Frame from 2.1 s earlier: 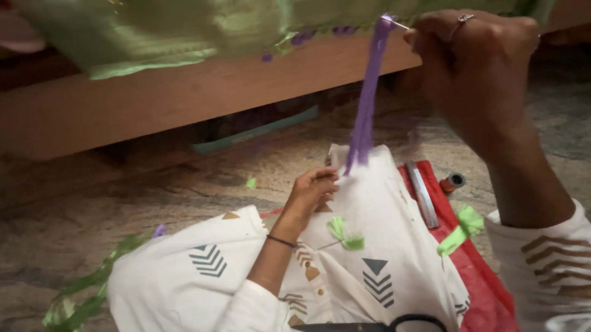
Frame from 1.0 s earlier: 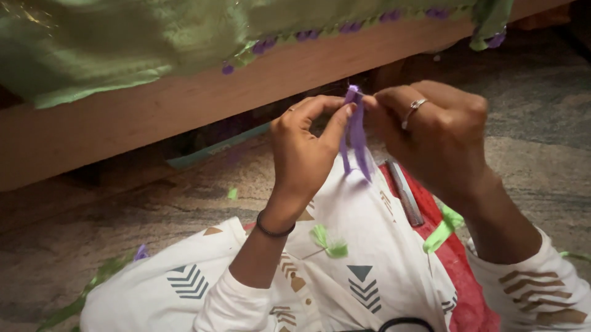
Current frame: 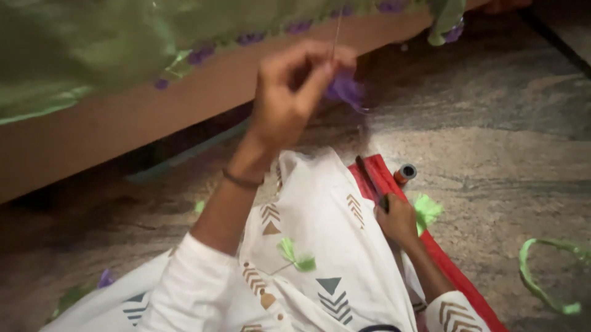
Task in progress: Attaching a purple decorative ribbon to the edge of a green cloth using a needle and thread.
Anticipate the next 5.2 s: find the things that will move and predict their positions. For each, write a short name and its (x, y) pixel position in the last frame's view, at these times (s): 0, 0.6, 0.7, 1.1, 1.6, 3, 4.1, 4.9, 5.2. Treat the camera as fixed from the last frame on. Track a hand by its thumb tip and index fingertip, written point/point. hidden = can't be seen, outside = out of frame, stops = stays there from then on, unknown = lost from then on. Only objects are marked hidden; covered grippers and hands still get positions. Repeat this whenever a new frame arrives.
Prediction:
purple thread ribbon: (344, 89) (310, 208) (312, 210) (314, 214) (298, 222) (299, 222) (298, 226) (241, 262) (245, 234)
brown comb: (371, 183) (354, 161) (350, 156) (344, 153) (303, 192) (345, 141) (327, 193) outside outside
sewing needle: (337, 35) (282, 229) (284, 232) (277, 234) hidden hidden hidden hidden hidden
left hand: (331, 72)/(343, 65) (276, 249)/(286, 244) (277, 251)/(287, 245) (275, 251)/(285, 243) (263, 259)/(270, 248) (249, 268)/(251, 255) (246, 274)/(248, 261) (200, 250)/(205, 242) (123, 170)/(128, 165)
right hand: (376, 208)/(388, 200) (341, 205)/(334, 197) (359, 189)/(357, 190) (352, 187)/(353, 186) (330, 191)/(325, 183) (356, 169)/(353, 158) (361, 208)/(352, 203) (219, 223)/(219, 220) (194, 182)/(188, 179)

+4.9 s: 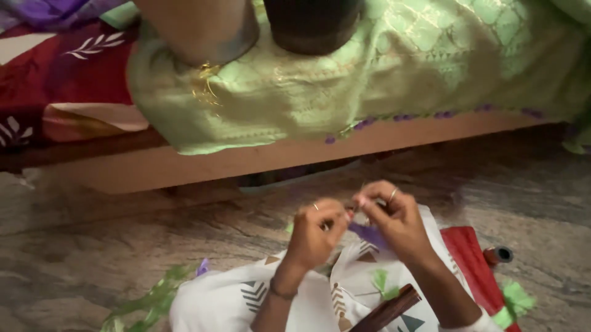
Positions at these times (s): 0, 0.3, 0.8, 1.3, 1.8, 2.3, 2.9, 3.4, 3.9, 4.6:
purple thread ribbon: (368, 234) (359, 223) (336, 195) (330, 183) (316, 186) (331, 189) (320, 181) (324, 117) (326, 88) (348, 211)
left hand: (347, 214)/(348, 211) (304, 149)/(304, 147) (312, 152)/(312, 159) (313, 147)/(314, 152) (307, 143)/(310, 142) (320, 157)/(322, 146) (315, 149)/(326, 146) (303, 148)/(323, 146) (306, 155)/(322, 152) (315, 158)/(305, 158)
right hand: (361, 203)/(358, 202) (339, 174)/(334, 171) (327, 164)/(324, 162) (320, 155)/(319, 152) (317, 146)/(314, 142) (328, 144)/(326, 134) (328, 119)/(327, 117) (354, 5)/(350, 10) unknown

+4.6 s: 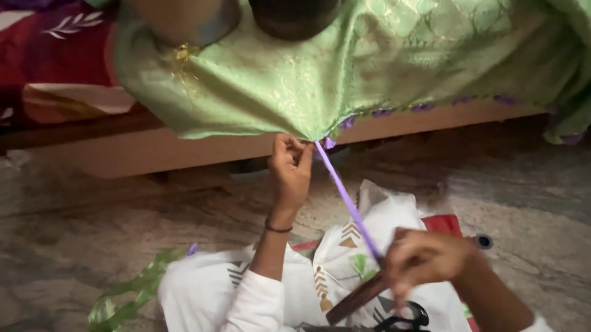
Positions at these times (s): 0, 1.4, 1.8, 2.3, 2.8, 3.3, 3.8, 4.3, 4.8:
purple thread ribbon: (347, 200) (317, 157) (316, 161) (317, 162) (324, 176) (320, 160) (329, 171) (323, 172) (330, 181)
brown comb: (358, 297) (358, 297) (364, 286) (372, 133) (375, 137) (371, 168) (406, 165) (403, 243) (407, 248)
left hand: (310, 147)/(300, 148) (310, 134)/(313, 135) (308, 133)/(312, 134) (307, 133)/(315, 136) (316, 136)/(323, 137) (315, 136)/(323, 139) (322, 143)/(325, 142) (321, 149)/(330, 149) (323, 162)/(329, 158)
right hand: (401, 291)/(399, 292) (341, 232)/(336, 220) (359, 289)/(353, 283) (354, 151)/(337, 135) (362, 157)/(340, 139) (371, 176)/(355, 163) (352, 146)/(349, 150) (386, 219)/(385, 217) (320, 141)/(318, 152)

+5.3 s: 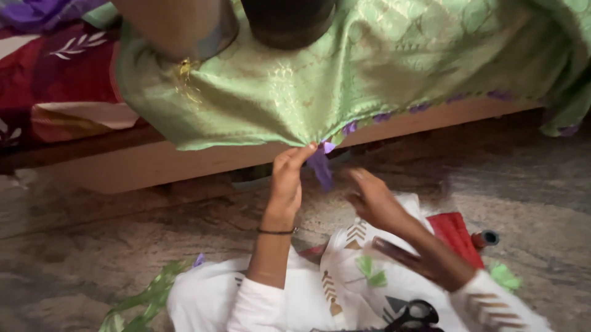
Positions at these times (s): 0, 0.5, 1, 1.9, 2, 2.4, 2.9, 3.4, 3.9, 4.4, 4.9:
purple thread ribbon: (320, 168) (318, 173) (319, 173) (321, 181) (324, 182) (325, 185) (315, 184) hidden hidden hidden (316, 168)
brown comb: (403, 257) (372, 206) (344, 158) (401, 252) (362, 266) stops
left hand: (310, 148)/(315, 149) (305, 141)/(313, 142) (309, 142)/(315, 142) (316, 151)/(324, 153) (317, 155)/(325, 155) (320, 164)/(326, 165) (307, 154)/(315, 152) (311, 155)/(310, 151) (317, 148)/(309, 147) (319, 148)/(314, 150) (313, 148)/(316, 147)
right hand: (344, 198)/(345, 180) (373, 186)/(364, 171) (349, 169)/(343, 160) (386, 230)/(384, 224) (386, 225)/(384, 221) (313, 151)/(311, 159) (314, 167)/(309, 166) (259, 117)/(254, 110) (222, 92)/(218, 88) (224, 95)/(222, 92) (391, 242)/(379, 228)

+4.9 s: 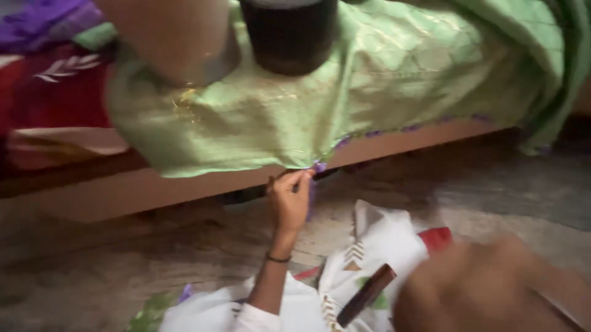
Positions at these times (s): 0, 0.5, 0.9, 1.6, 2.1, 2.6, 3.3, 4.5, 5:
purple thread ribbon: (311, 194) (313, 191) (313, 194) (311, 195) (307, 197) (308, 194) (309, 198) (295, 180) (303, 206)
left hand: (308, 174)/(311, 173) (308, 169)/(308, 164) (305, 169)/(304, 165) (305, 172)/(304, 168) (299, 169)/(299, 165) (301, 169)/(302, 164) (302, 171)/(312, 170) (297, 178)/(297, 177) (295, 176)/(296, 175)
right hand: (402, 284)/(390, 271) outside (494, 301)/(471, 290) (522, 297)/(515, 302) (501, 258)/(499, 252) unknown

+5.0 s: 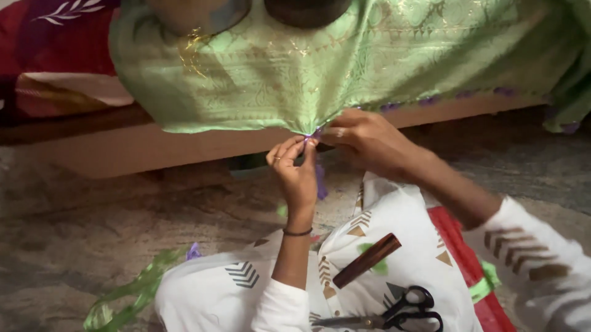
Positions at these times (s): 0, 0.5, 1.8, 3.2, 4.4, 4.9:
purple thread ribbon: (319, 175) (310, 150) (326, 175) hidden (325, 158) (321, 162)
left hand: (312, 144)/(313, 143) (313, 143)/(310, 139) (316, 145)/(323, 146) (323, 149)/(320, 136) (314, 132)/(314, 131) (304, 127)/(301, 129)
right hand: (332, 145)/(322, 139) (315, 132)/(309, 128) (329, 153)/(325, 143) (327, 133)/(325, 134) (329, 138)/(327, 131) (329, 139)/(328, 141)

